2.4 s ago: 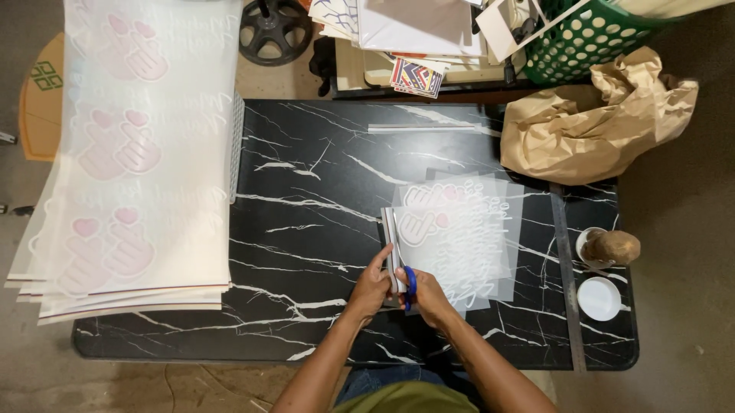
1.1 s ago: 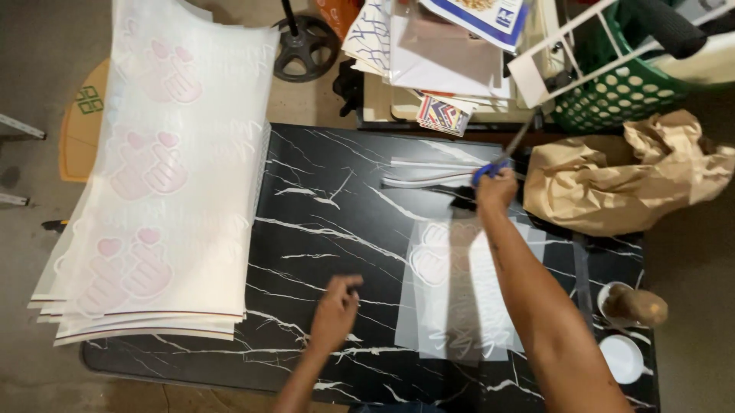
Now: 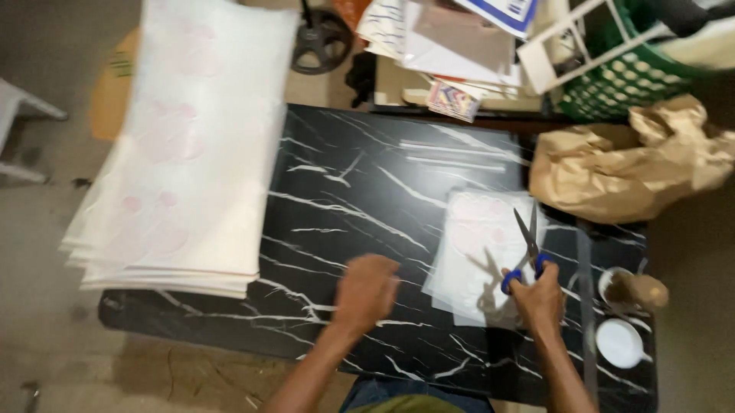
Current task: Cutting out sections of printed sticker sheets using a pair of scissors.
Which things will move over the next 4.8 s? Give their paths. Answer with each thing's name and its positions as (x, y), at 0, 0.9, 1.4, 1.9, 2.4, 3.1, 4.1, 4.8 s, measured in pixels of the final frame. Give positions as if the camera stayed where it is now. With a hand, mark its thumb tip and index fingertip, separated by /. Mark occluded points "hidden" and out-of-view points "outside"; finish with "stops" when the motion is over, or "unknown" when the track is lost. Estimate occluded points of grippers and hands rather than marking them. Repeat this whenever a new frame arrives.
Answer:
blue-handled scissors: (532, 250) (443, 232) (497, 216) (527, 250) (535, 283) (561, 233) (455, 313) (457, 304)
translucent printed sticker sheet: (195, 138) (251, 151) (400, 279) (388, 271) (392, 256) (405, 224) (402, 227) (403, 233)
left hand: (395, 281)/(394, 265) (309, 225)/(311, 213) (384, 356)/(381, 353) (309, 304)/(319, 291) (357, 309)/(355, 277) (410, 267)/(426, 268) (433, 268)/(434, 256) (437, 278)/(435, 274)
right hand: (504, 272)/(540, 264) (429, 245)/(424, 249) (507, 214)/(478, 228) (512, 247)/(507, 262) (516, 294)/(527, 297) (543, 249)/(550, 244) (453, 324)/(443, 336) (455, 309)/(446, 322)

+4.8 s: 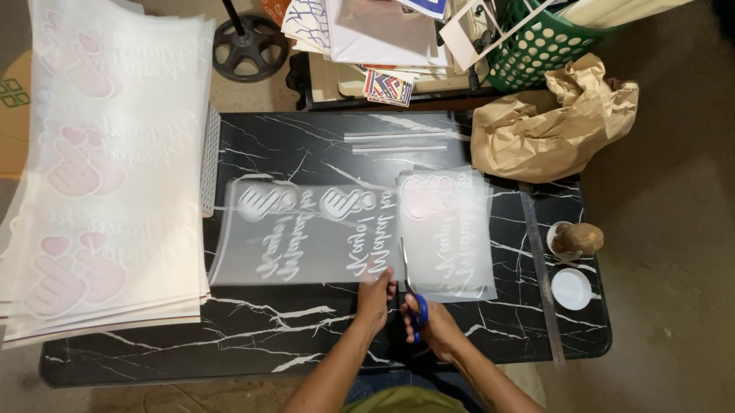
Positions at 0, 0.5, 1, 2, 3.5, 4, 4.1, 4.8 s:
blue-handled scissors: (411, 291) (409, 283) (402, 266) (395, 240) (394, 307) (393, 292) (393, 286) (389, 271)
translucent printed sticker sheet: (354, 233) (353, 250) (345, 254) (308, 260) (366, 239) (369, 252) (368, 252) (360, 256)
left hand: (391, 270)/(390, 267) (391, 282)/(389, 276) (388, 286)/(378, 270) (374, 288)/(378, 281) (373, 276)/(369, 265) (378, 289)/(373, 278) (378, 292)/(374, 282) (378, 293)/(376, 283)
right hand: (409, 297)/(404, 310) (404, 286)/(401, 300) (397, 269)/(395, 282) (386, 260)/(390, 256) (388, 316)/(388, 330) (389, 296)/(386, 310) (390, 287)/(388, 303) (386, 272)/(378, 286)

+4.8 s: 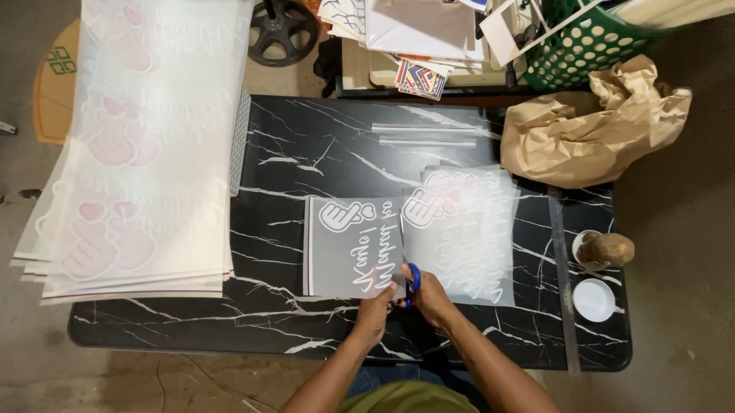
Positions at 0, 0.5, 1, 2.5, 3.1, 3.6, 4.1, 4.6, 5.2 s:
blue-handled scissors: (408, 264) (408, 257) (409, 245) (412, 303) (411, 308) (410, 306) (406, 290) (408, 283) (407, 293)
translucent printed sticker sheet: (379, 247) (373, 248) (359, 252) (421, 227) (422, 227) (419, 232) (427, 237) stops
left hand: (395, 285)/(393, 275) (396, 289)/(390, 276) (396, 291)/(390, 278) (390, 269)/(389, 244) (389, 262)/(381, 237) (383, 267)/(375, 242) (395, 274)/(386, 247) (392, 276)/(386, 252) (384, 255)/(379, 229)
right hand: (405, 264)/(395, 278) (407, 258)/(394, 269) (399, 253)/(399, 259) (413, 312)/(407, 329) (407, 318)/(407, 332) (421, 312)/(413, 331) (406, 296)/(401, 312) (409, 291)/(403, 307) (403, 301)/(401, 313)

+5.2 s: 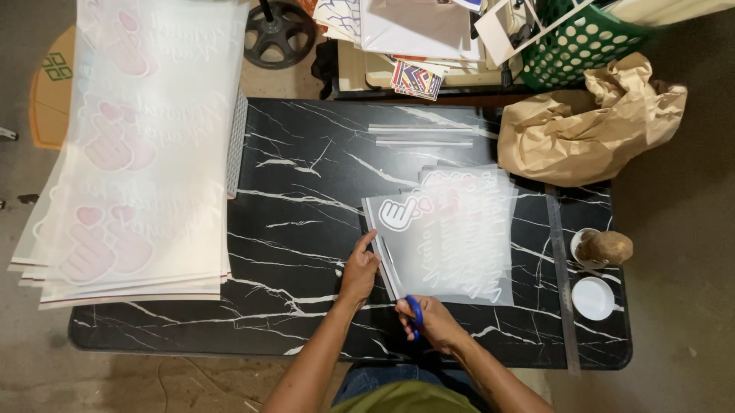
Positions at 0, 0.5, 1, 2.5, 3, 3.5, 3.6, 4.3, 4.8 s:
blue-handled scissors: (404, 294) (404, 284) (403, 275) (486, 126) (457, 188) (437, 204) (439, 200) (507, 242) (508, 236)
translucent printed sticker sheet: (425, 242) (433, 249) (440, 251) (445, 302) stops
narrow film edge strip: (381, 247) (387, 253) (387, 250) (421, 123) (432, 135) stops
translucent printed sticker sheet: (150, 140) (150, 140) (150, 140) (150, 140) (156, 139) (164, 144) (173, 144) (373, 227) (365, 224)
left hand: (381, 256)/(377, 230) (391, 267)/(385, 239) (392, 275)/(389, 245) (265, 217)/(261, 206) (224, 168)/(219, 168) (228, 156)/(212, 160) (243, 160)/(239, 153) (350, 285)/(367, 271) (378, 297)/(377, 289)
right hand: (400, 302)/(399, 314) (400, 290)/(396, 300) (395, 278)/(391, 291) (460, 124)/(459, 124) (444, 196)/(442, 199) (427, 210)/(423, 217) (431, 205)/(423, 214) (498, 238)/(484, 245) (488, 249)/(492, 250)

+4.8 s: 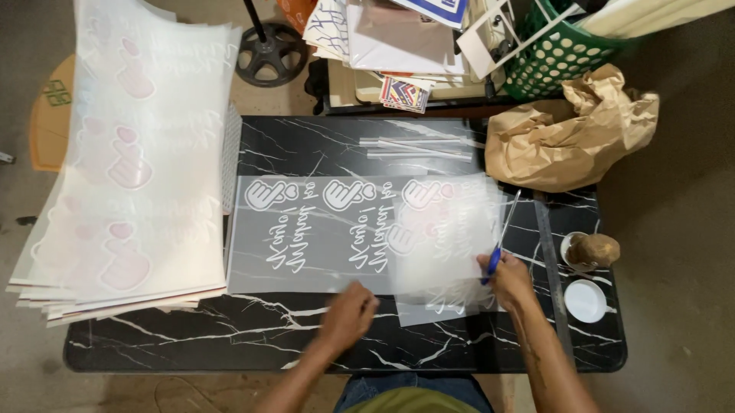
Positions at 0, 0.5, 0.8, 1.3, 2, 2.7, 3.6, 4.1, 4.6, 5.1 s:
blue-handled scissors: (500, 244) (522, 264) (439, 335) (415, 309) (414, 300) (413, 280) (415, 251) (413, 236) (404, 236) (485, 205)
translucent printed sticker sheet: (362, 234) (368, 227) (369, 225) (366, 226) (365, 236) (367, 248) (357, 251) (325, 251) (316, 253) (379, 234)
left hand: (375, 306)/(374, 299) (396, 270)/(397, 269) (402, 266)/(402, 268) (398, 271)/(392, 259) (399, 280)/(389, 262) (402, 292)/(393, 272) (403, 297)/(394, 276) (404, 299)/(394, 276) (396, 295)/(389, 276) (367, 278)/(368, 268)
right hand: (482, 258)/(486, 259) (501, 277)/(511, 286) (441, 340)/(434, 358) (410, 319)/(410, 333) (409, 305)/(408, 319) (409, 281)/(408, 296) (407, 254)/(405, 271) (407, 239)/(404, 251) (396, 247)/(398, 252) (463, 228)/(484, 230)

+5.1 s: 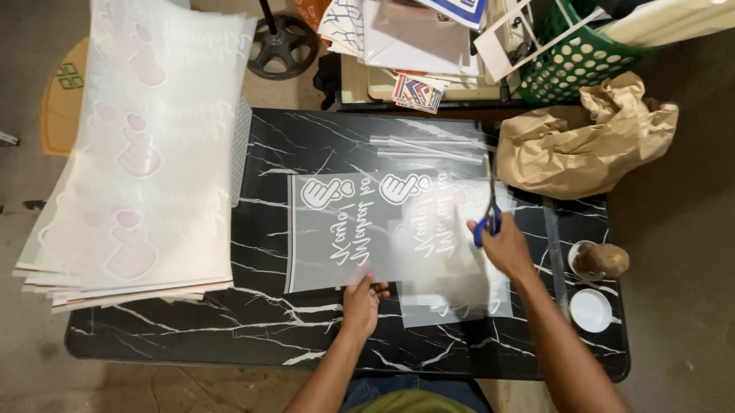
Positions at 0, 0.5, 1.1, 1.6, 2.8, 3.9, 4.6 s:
blue-handled scissors: (493, 205) (419, 325) (407, 316) (415, 300) (409, 293) (407, 276) (406, 260)
translucent printed sticker sheet: (385, 229) (386, 224) (384, 227) (393, 233) (390, 253) (364, 264) (358, 263)
left hand: (370, 273)/(371, 263) (388, 267)/(383, 256) (384, 270)/(381, 261) (382, 275)/(378, 262) (393, 299)/(391, 288) (391, 312)/(388, 299) (391, 316)/(386, 298)
right hand: (470, 227)/(490, 230) (422, 333)/(415, 351) (400, 324)/(405, 337) (417, 303)/(409, 323) (407, 297)/(404, 312) (405, 277)/(393, 288) (404, 262)/(396, 275)

